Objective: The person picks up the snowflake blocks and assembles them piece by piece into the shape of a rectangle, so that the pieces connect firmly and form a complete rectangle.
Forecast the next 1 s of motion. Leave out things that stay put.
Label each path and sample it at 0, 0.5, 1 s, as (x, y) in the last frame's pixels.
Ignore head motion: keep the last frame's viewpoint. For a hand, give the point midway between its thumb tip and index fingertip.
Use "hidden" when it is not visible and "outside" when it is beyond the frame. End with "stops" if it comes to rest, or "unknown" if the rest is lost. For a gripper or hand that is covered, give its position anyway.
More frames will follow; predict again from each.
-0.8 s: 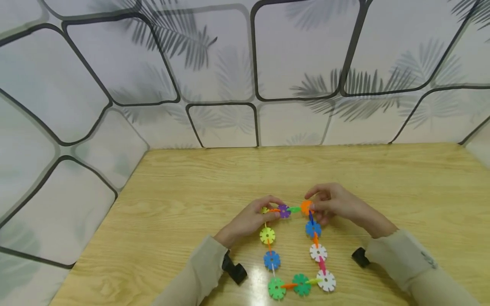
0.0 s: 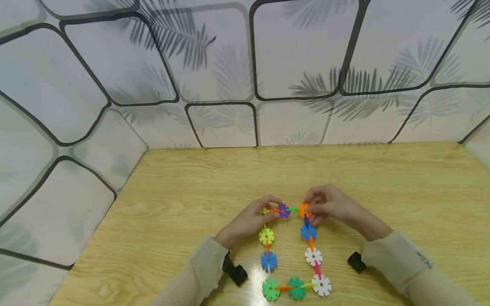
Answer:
multicolored snowflake block rectangle: (291, 249) (290, 251) (285, 207)
left hand: (282, 210) (283, 208) (250, 185)
right hand: (305, 208) (303, 208) (319, 192)

